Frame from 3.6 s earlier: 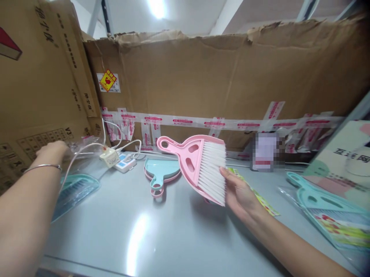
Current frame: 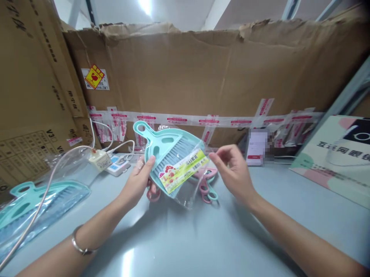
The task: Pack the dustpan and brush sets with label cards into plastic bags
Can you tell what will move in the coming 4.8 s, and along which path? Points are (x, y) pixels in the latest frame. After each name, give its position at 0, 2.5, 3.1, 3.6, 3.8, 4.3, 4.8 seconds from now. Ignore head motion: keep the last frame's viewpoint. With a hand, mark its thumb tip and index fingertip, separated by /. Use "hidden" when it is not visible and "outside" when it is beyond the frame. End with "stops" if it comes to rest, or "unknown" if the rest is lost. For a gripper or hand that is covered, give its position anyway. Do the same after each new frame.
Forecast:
teal dustpan: (171, 158) (189, 184) (182, 178) (161, 163) (164, 168) stops
teal hand brush: (172, 152) (189, 177) (191, 160) (202, 167) stops
yellow-green label card: (183, 170) (257, 191) stops
clear plastic bag: (180, 168) (73, 154) stops
left hand: (157, 157)/(155, 163) (169, 158)/(166, 144) (174, 168)/(168, 150) (154, 165)/(156, 163) (156, 176)/(157, 174) (174, 190)/(166, 166) (167, 194)/(166, 175)
right hand: (208, 153)/(213, 155) (209, 170)/(205, 171) (193, 161)/(191, 161) (222, 171)/(204, 172) (223, 174)/(200, 172) (217, 171)/(201, 165) (201, 197)/(195, 184)

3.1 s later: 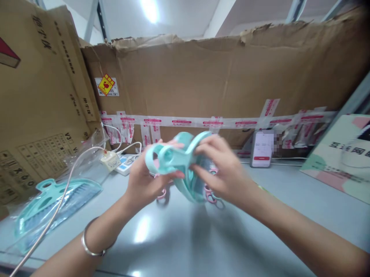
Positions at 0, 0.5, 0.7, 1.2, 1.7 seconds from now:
teal dustpan: (184, 169) (167, 162) (170, 168) stops
teal hand brush: (195, 160) (207, 168) stops
left hand: (179, 165)/(173, 149) (161, 164)/(162, 163) (162, 175)/(163, 174) (179, 188)/(171, 166) (172, 193)/(172, 174)
right hand: (196, 160)/(194, 159) (227, 172)/(209, 172) (227, 174)/(205, 173) (221, 171)/(206, 166) (205, 197)/(200, 184)

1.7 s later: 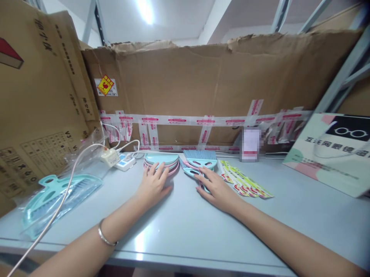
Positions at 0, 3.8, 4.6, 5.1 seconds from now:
teal dustpan: (162, 159) (147, 200) (182, 187) (179, 186)
teal hand brush: (200, 160) (200, 160) (204, 164) (207, 167)
left hand: (168, 185)/(168, 168) (88, 156)/(98, 173) (176, 175)/(180, 165) (171, 170)/(175, 165)
right hand: (198, 187)/(194, 176) outside (212, 167)/(204, 168) (212, 172)/(206, 169)

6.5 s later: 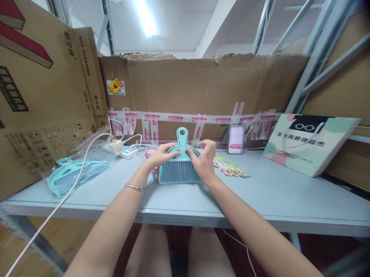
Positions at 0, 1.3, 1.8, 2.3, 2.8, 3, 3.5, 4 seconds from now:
teal dustpan: (181, 163) (178, 165) (178, 165) (178, 165) (177, 164) (175, 159) (178, 157) (180, 153)
teal hand brush: (181, 161) (178, 162) (178, 162) (178, 161) (177, 160) (173, 154) (177, 153) (179, 149)
yellow-green label card: (233, 167) (230, 164) (232, 165) (223, 159) (210, 151) (178, 162) (176, 156) (179, 153)
left hand: (182, 153)/(184, 147) (178, 148)/(172, 151) (179, 148)/(173, 151) (178, 148)/(173, 151) (175, 146)/(173, 148) (173, 142)/(169, 148) (170, 139)/(168, 144) (177, 151)/(172, 145)
right hand: (190, 147)/(197, 143) (226, 153)/(230, 158) (229, 166)/(237, 166) unknown

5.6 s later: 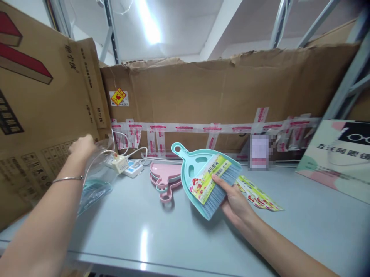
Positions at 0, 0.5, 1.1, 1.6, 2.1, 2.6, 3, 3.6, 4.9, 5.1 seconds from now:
teal dustpan: (207, 178) (223, 210) (212, 199) (209, 183) (209, 181) (203, 182) (190, 184) (185, 183) (188, 169) (189, 170)
teal hand brush: (207, 175) (225, 202) (211, 193) (207, 179) (207, 177) (201, 178) (189, 179) (184, 178) (187, 163) (188, 164)
yellow-green label card: (210, 178) (228, 207) (214, 196) (210, 184) (211, 183) (205, 184) (191, 185) (186, 184) (188, 172) (189, 174)
clear plastic bag: hidden (183, 157) (192, 160) (188, 159) (188, 159) (186, 159) (179, 161) (180, 163) (187, 166) (189, 172)
right hand: (212, 175)/(214, 168) (229, 199)/(225, 191) (216, 192)/(218, 186) (212, 183)/(214, 177) (215, 181)/(216, 177) (207, 182)/(210, 176) (219, 174)/(216, 173) (199, 172)/(195, 174) (211, 180)/(209, 173) (209, 181)/(206, 174)

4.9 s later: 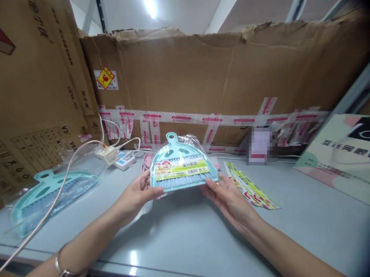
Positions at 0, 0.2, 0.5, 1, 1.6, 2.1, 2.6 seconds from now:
teal dustpan: (182, 165) (183, 166) (184, 166) (179, 164) (186, 166) (191, 159) (191, 158)
teal hand brush: (180, 158) (182, 160) (183, 159) (178, 157) (185, 161) (191, 154) (190, 154)
yellow-green label card: (182, 168) (183, 170) (184, 173) (178, 169) (186, 178) (189, 174) (191, 177)
clear plastic bag: (181, 162) (183, 167) (183, 175) (180, 174) (186, 169) (191, 162) (191, 160)
left hand: (167, 187)/(166, 167) (168, 187)/(167, 170) (166, 180)/(164, 173) (157, 177)/(156, 173) (165, 188)/(154, 161) (169, 175)/(161, 176) (177, 175)/(171, 171)
right hand: (206, 178)/(205, 170) (205, 179)/(202, 170) (205, 179)/(205, 181) (214, 194)/(209, 162) (213, 176)/(217, 188) (215, 176)/(213, 170) (218, 172)/(237, 149)

